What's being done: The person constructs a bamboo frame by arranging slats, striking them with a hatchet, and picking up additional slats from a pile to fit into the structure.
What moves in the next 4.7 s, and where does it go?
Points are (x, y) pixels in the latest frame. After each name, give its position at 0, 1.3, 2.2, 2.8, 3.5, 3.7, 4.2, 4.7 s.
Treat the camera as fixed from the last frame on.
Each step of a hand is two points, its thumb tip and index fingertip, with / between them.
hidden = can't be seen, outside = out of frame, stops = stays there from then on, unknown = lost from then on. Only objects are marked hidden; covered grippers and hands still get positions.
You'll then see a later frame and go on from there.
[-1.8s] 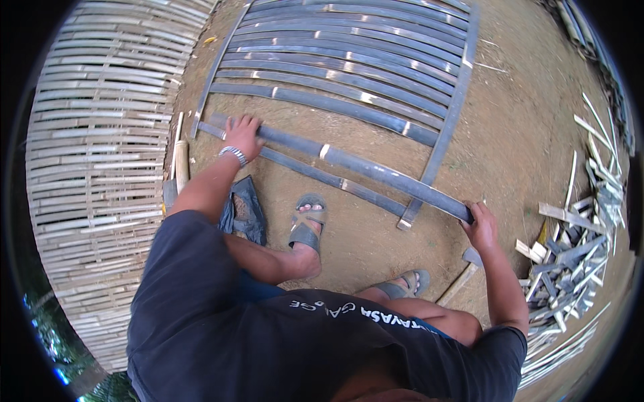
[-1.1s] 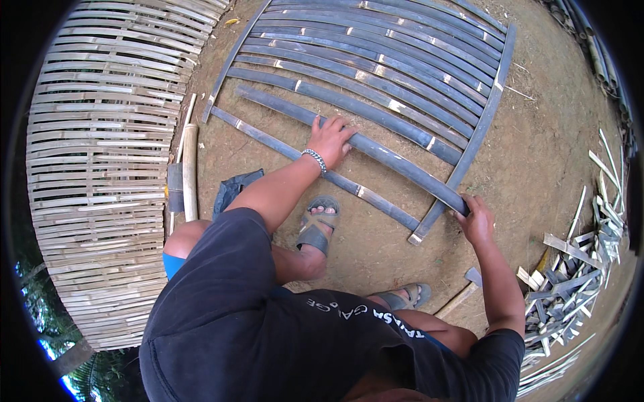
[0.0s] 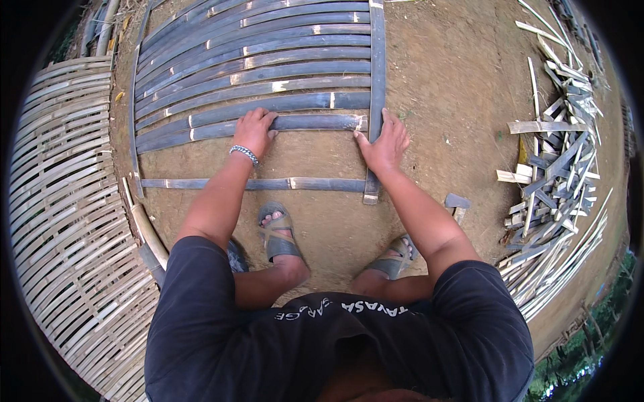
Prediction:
wide dark bamboo slat: (257, 125) (259, 122) (275, 119) (280, 117) (274, 122) stops
left hand: (274, 132)/(275, 115) (285, 130)/(286, 112) (274, 128)/(277, 110) (272, 127)/(276, 109) (283, 143)/(278, 118) (294, 160)/(290, 134) (303, 151)/(298, 132) (304, 158)/(297, 143)
right hand: (360, 134)/(385, 111) (363, 135)/(383, 117) (357, 137)/(371, 117) (352, 137)/(366, 116) (455, 178)/(457, 160) (519, 196)/(522, 193) (532, 177)/(539, 182) (528, 190)/(536, 195)

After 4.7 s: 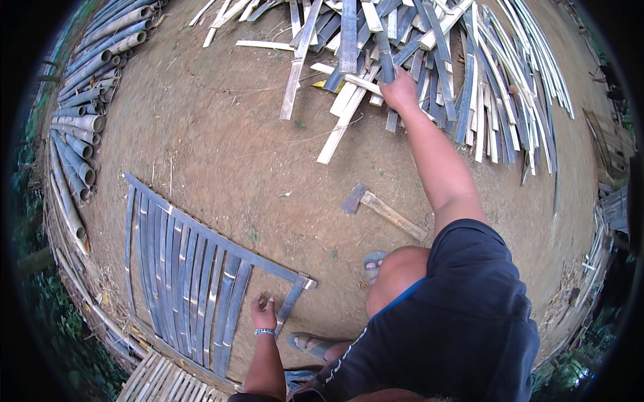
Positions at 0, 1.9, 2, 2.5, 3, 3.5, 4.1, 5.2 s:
broad blue-grey bamboo offcut: (348, 35) (348, 35) (348, 35) (350, 22) (301, 29) stops
left hand: (272, 300)/(262, 296) (269, 304)/(263, 300) (270, 303)/(264, 300) (272, 299)/(267, 297) (272, 302)/(265, 298) (283, 303)/(276, 300) (297, 320)/(289, 317) (305, 338)/(299, 336)
right hand: (383, 85)/(395, 69) (423, 128)/(427, 117) (420, 126)/(424, 115) (341, 57)/(360, 49) (293, 86)/(298, 76) (348, 57)/(346, 53) (308, 52)/(312, 50) (330, 55)/(333, 60)

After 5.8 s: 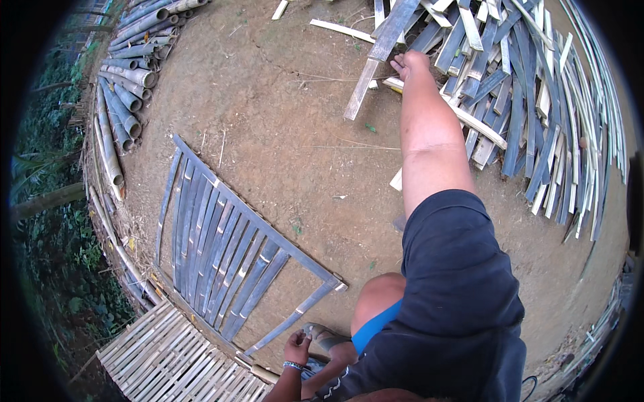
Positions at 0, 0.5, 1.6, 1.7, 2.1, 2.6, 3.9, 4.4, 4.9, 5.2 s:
long narrow dark bamboo slat: (427, 37) (422, 40) (350, 182) (314, 196) (220, 245) (229, 266) (245, 268) (246, 273) (219, 286) (174, 301)
wooden-handled hatchet: (430, 231) (430, 231) (430, 231) (430, 226) (424, 227) (375, 204) (329, 220) (371, 178) (371, 195) (332, 208)
left hand: (311, 337)/(303, 331) (312, 328)/(306, 322) (297, 287)/(299, 287) (257, 305)/(259, 301) (130, 382)/(126, 375) outside/(147, 400) outside outside outside outside/(154, 400)
right hand: (408, 53)/(407, 51) (393, 70)/(387, 71) (407, 244)/(409, 228) (432, 245)/(437, 225) (424, 253)/(424, 235) (380, 229)/(384, 211) (355, 221)/(356, 213) (376, 201)/(380, 192) (367, 216)/(373, 207) (330, 227)/(332, 206)

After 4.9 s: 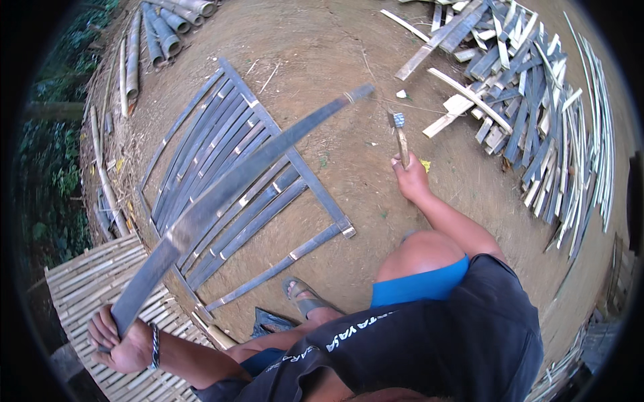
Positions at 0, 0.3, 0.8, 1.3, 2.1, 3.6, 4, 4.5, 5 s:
long narrow dark bamboo slat: (236, 181) (226, 125) (290, 127) (329, 147) (326, 146) (292, 139) (251, 137) (218, 180) (266, 264)
wooden-handled hatchet: (401, 144) (382, 127) (321, 218) (339, 203) (351, 212) (337, 205) (406, 159) (447, 192) (447, 192)
left hand: (88, 353)/(101, 346) (87, 318)/(98, 292) (172, 344)/(190, 300) (259, 377)/(263, 338) (230, 368)/(249, 326) (182, 328)/(206, 306) (153, 278)/(164, 254) (106, 293)/(110, 271) (200, 316)/(206, 310)
right hand: (394, 161)/(399, 157) (377, 142)/(380, 129) (350, 190)/(337, 181) (359, 198)/(351, 177) (380, 193)/(376, 180) (369, 195)/(362, 181) (419, 179)/(421, 169) (397, 157)/(399, 112) (377, 183)/(371, 174)

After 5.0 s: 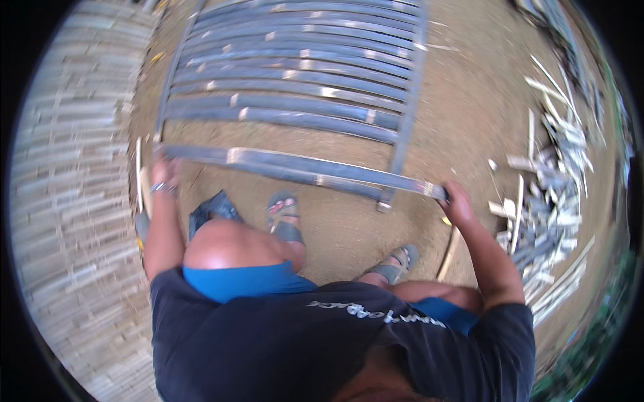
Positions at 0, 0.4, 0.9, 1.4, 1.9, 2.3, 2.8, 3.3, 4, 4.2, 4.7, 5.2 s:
long narrow dark bamboo slat: (297, 164) (294, 145) (278, 137) (287, 143) (282, 144) (286, 141) (288, 140) (289, 139) (280, 133) stops
left hand: (159, 148)/(167, 146) (208, 134)/(204, 141) (212, 131)/(204, 134) (284, 145)/(288, 126) (290, 146)/(299, 138) (302, 143)/(311, 135) (303, 142)/(313, 134) (302, 144)/(314, 133) (180, 158)/(175, 154) (184, 217)/(184, 217) (228, 220)/(219, 216) (224, 222)/(219, 214)
right hand: (438, 199)/(443, 191) (417, 190)/(423, 176) (390, 176)/(396, 162) (356, 162)/(363, 150) (390, 180)/(413, 170) (391, 174)/(407, 170) (395, 162)/(406, 164) (394, 161)/(405, 163) (410, 171)/(423, 165) (419, 168)/(431, 160) (407, 154)/(416, 144) (406, 157)/(413, 148)

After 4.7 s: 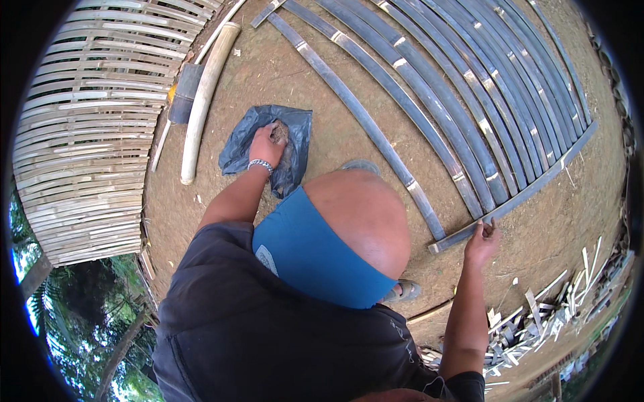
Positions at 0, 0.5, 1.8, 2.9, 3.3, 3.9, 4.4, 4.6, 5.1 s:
left hand: (281, 138)/(275, 127) (275, 136)/(275, 125) (265, 146)/(263, 136) (249, 161)/(249, 162) (249, 168)/(250, 170) (249, 163)/(249, 164) (251, 127)/(252, 128) (279, 90)/(279, 90) (464, 200)/(468, 199)
right hand: (481, 221)/(492, 217) (477, 221)/(486, 217) (471, 219)/(479, 215) (455, 217)/(463, 215) (453, 220)/(462, 218) (451, 224)/(461, 221) (457, 251)/(465, 249) (458, 254)/(464, 253) (464, 226)/(475, 222)

